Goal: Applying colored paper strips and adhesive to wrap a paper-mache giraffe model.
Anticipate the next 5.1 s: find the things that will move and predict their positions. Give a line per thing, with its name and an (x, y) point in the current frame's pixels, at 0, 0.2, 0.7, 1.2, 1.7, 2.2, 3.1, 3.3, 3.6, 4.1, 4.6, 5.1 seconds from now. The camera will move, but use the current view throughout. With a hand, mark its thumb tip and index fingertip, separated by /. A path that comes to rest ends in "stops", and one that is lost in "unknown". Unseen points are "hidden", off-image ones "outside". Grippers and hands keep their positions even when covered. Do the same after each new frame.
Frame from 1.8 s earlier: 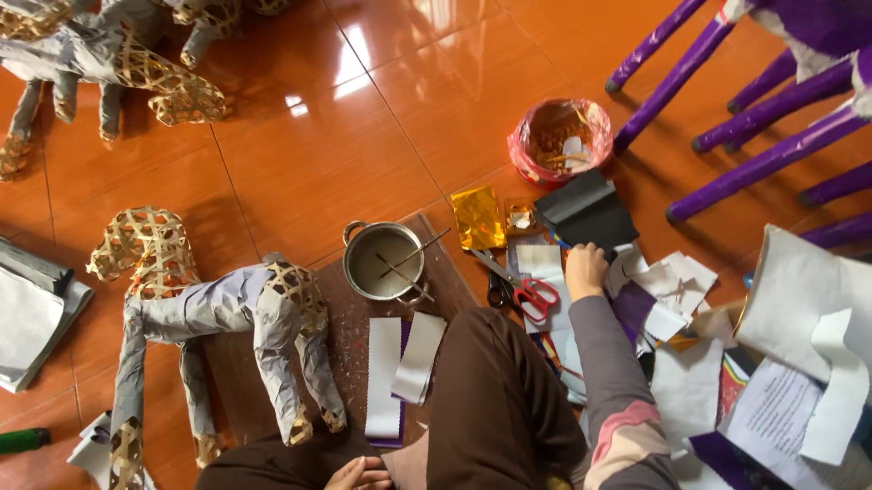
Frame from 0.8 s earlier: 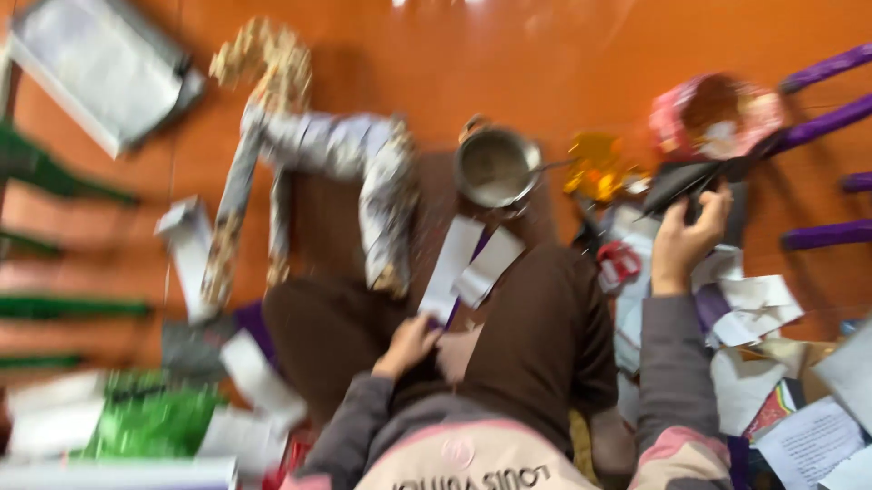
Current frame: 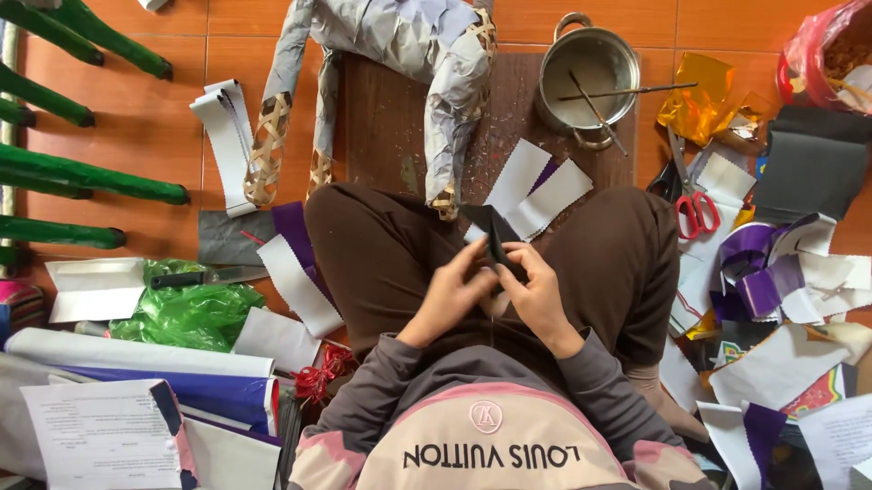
black paper sheet: (488, 234) (494, 252) (521, 241) (502, 241) (470, 244) (436, 215) (443, 198) (444, 198) (445, 198) (433, 191) (434, 183) (449, 192)
black paper sheet: hidden (466, 246) (395, 268) (310, 314) (317, 318) stops
left hand: (496, 276)/(490, 242) (448, 259)/(453, 252) (344, 275)/(349, 256) (277, 335)/(257, 307) (420, 238)/(456, 244) (412, 204)/(438, 200) (450, 210)/(446, 201) (449, 209)/(446, 201) (445, 210)/(443, 201) (443, 206)/(440, 194) (444, 187)/(446, 182) (446, 177)/(437, 166)
right hand: (500, 267)/(502, 261) (515, 257)/(515, 249) (563, 244)/(561, 244) (534, 246)/(533, 214) (516, 251)/(507, 219) (479, 246)/(463, 227) (481, 228)/(495, 209) (489, 229)/(499, 227) (515, 224)/(522, 223) (450, 184)/(464, 182) (449, 170)/(465, 171) (443, 161)/(461, 137)

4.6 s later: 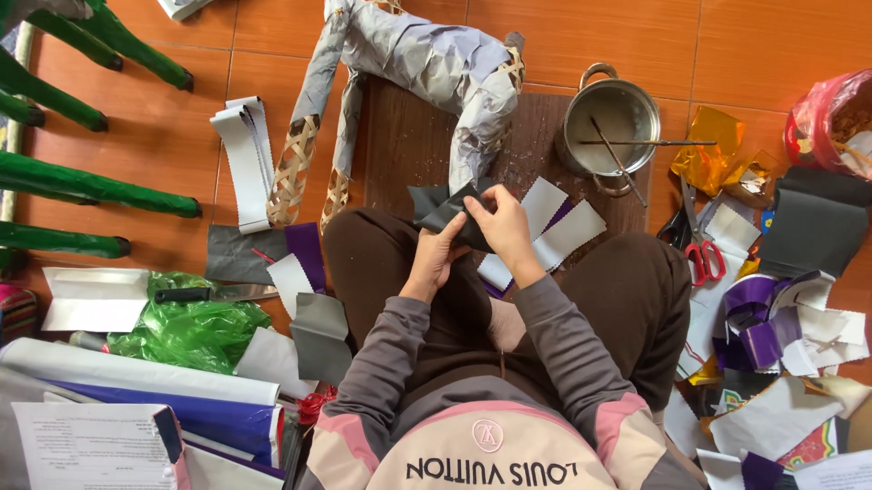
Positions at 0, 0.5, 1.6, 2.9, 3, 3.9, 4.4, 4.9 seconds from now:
paper-mache giraffe model on a woven bamboo frame: (420, 59) (420, 67) (425, 74) (432, 70) (423, 70) (418, 77) (451, 75) (451, 75)
black paper sheet: (452, 214) (466, 222) (481, 241) (443, 237) (439, 239) (458, 231) (495, 237) (495, 237)
long purple paper strip with white backing: (756, 316) (756, 316) (756, 316) (756, 316) (756, 316) outside outside (655, 324)
left hand: (461, 216)/(462, 210) (463, 207)/(452, 193) (485, 219)/(473, 197) (450, 210)/(451, 207) (444, 212)/(445, 207) (469, 208)/(439, 169) (484, 199)/(466, 169) (662, 290)/(662, 294)
right hand: (467, 200)/(482, 201) (462, 191)/(479, 166) (484, 235)/(487, 236) (530, 231)/(535, 210) (649, 224)/(653, 215) outside outside (715, 331)/(718, 299)

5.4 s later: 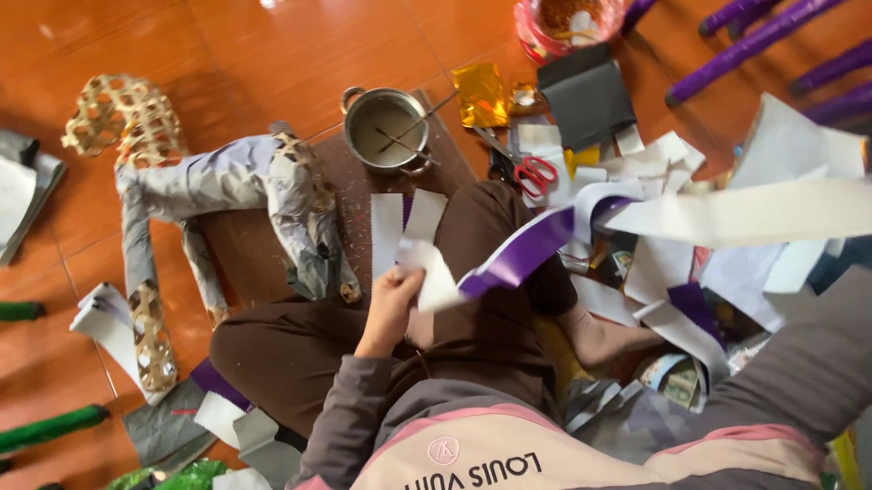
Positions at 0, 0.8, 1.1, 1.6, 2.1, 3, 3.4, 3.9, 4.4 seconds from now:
long purple paper strip with white backing: (525, 252) (503, 177) (444, 176) (516, 198) (475, 213) (434, 252) (431, 243) stops
left hand: (420, 273)/(425, 275) (361, 337)/(372, 336) (304, 326)/(308, 323) (310, 324)/(312, 322) (313, 314)/(300, 312) (323, 291)/(327, 289) (309, 290)/(322, 288) (324, 294)/(318, 277) (358, 282)/(331, 263)
right hand: (766, 160)/(759, 145) (474, 131)/(471, 122) (407, 123)/(413, 124) (398, 165)/(403, 167) (393, 225)/(376, 203) (371, 318)/(377, 314) (365, 274)/(365, 277) stops

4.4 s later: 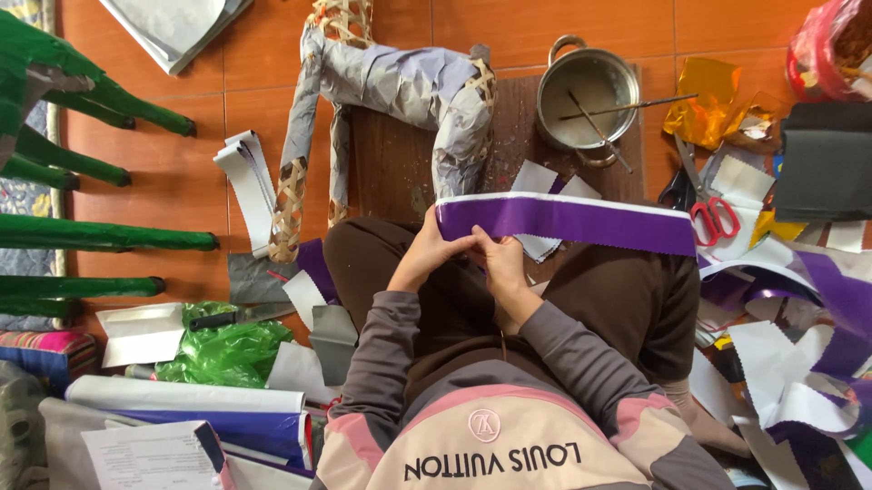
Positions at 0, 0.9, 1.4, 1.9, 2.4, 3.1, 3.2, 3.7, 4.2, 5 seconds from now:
paper-mache giraffe model on a woven bamboo frame: (395, 82) (417, 92) (417, 90) (413, 91) (407, 81) (402, 86) (399, 89) (401, 86) (398, 86) (387, 87)
long purple paper strip with white backing: (565, 220) (570, 195) (579, 198) (528, 209) (506, 136) (542, 191) (556, 191) (529, 198) (459, 213) (465, 163)
left hand: (474, 236)/(451, 202) (478, 229)/(479, 210) (459, 222)/(498, 240) (440, 225)/(388, 205) (546, 186)/(543, 146) (483, 214)/(473, 200) (482, 216)/(471, 203) (484, 213)/(469, 200) (480, 226)/(461, 195) (519, 157)/(525, 126)
right hand: (477, 227)/(472, 232) (471, 203)/(470, 202) (460, 212)/(458, 213) (455, 212)/(453, 210) (477, 212)/(489, 188) (632, 181)/(644, 162) (676, 183)/(689, 165) (634, 203)/(630, 199) (444, 194)/(445, 206) (455, 209)/(469, 185)

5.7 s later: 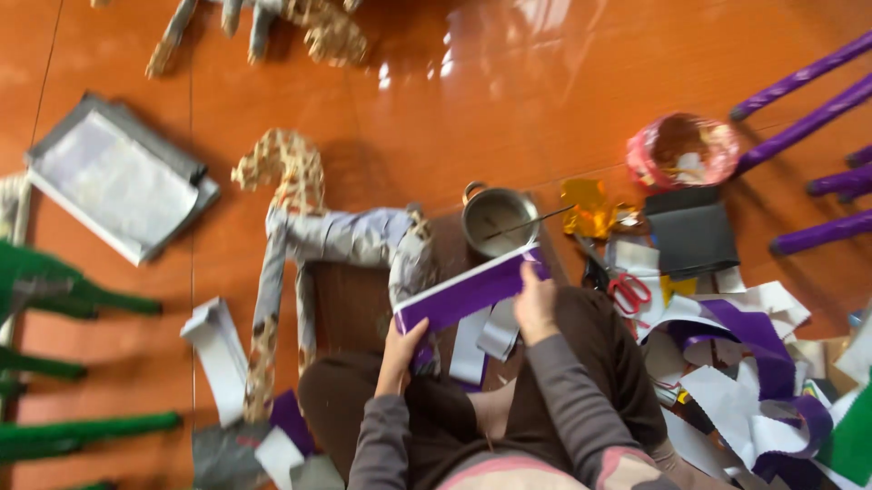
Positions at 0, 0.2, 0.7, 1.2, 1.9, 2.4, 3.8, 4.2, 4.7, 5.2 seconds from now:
long purple paper strip with white backing: (467, 293) (500, 283) (458, 314) (388, 310) (444, 303) (441, 305) (413, 322) (416, 319) (407, 278) (410, 350)
thin glue brush stick: (515, 235) (515, 235) (515, 235) (515, 235) (515, 235) (515, 235) (515, 235) (515, 235) (509, 230) (479, 264)
left hand: (425, 320)/(418, 307) (429, 318)/(418, 307) (426, 324)/(398, 311) (351, 295)/(310, 286) (425, 314)/(412, 301) (430, 318)/(410, 302) (435, 336)/(390, 298) (395, 279)/(357, 257) (413, 281)/(397, 261) (399, 277)/(392, 259)
right hand: (528, 260)/(524, 256) (596, 254)/(593, 242) (397, 315)/(404, 323) (405, 309)/(409, 307) (443, 300)/(444, 291) (481, 264)/(487, 270) (403, 287)/(399, 294) (415, 286)/(399, 296) (523, 249)/(519, 239) (487, 291)/(486, 276)

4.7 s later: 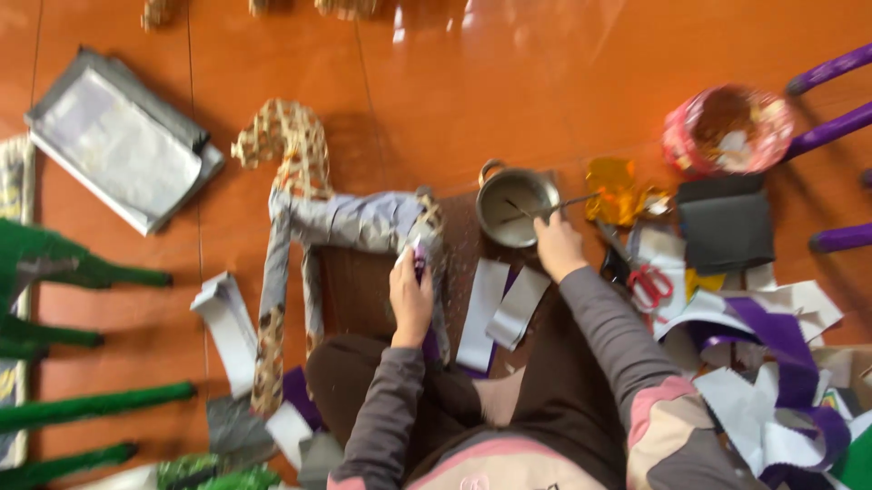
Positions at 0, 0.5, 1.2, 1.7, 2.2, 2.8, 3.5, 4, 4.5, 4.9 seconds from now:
long purple paper strip with white backing: (420, 265) (423, 338) (422, 303) (420, 308) (421, 311) (421, 311) (420, 308) (414, 304) (426, 295) (420, 277)
thin glue brush stick: (529, 215) (495, 252) (485, 289) (452, 279) (440, 253) (431, 257) (450, 292) (522, 200) (514, 231) (514, 231)
left hand: (426, 268)/(410, 247) (412, 263)/(404, 244) (390, 264)/(395, 248) (408, 286)/(393, 249) (406, 290)/(392, 250) (404, 289)/(390, 251) (402, 286)/(391, 250) (414, 273)/(405, 236) (416, 243)/(423, 226) (427, 286)/(394, 266)
right hand: (543, 233)/(539, 222) (504, 277)/(503, 261) (491, 292)/(484, 280) (471, 290)/(466, 282) (472, 268)/(466, 262) (464, 274)/(459, 266) (460, 301)/(454, 293) (535, 221)/(537, 211) (435, 257)/(438, 262) (437, 254)/(437, 259)

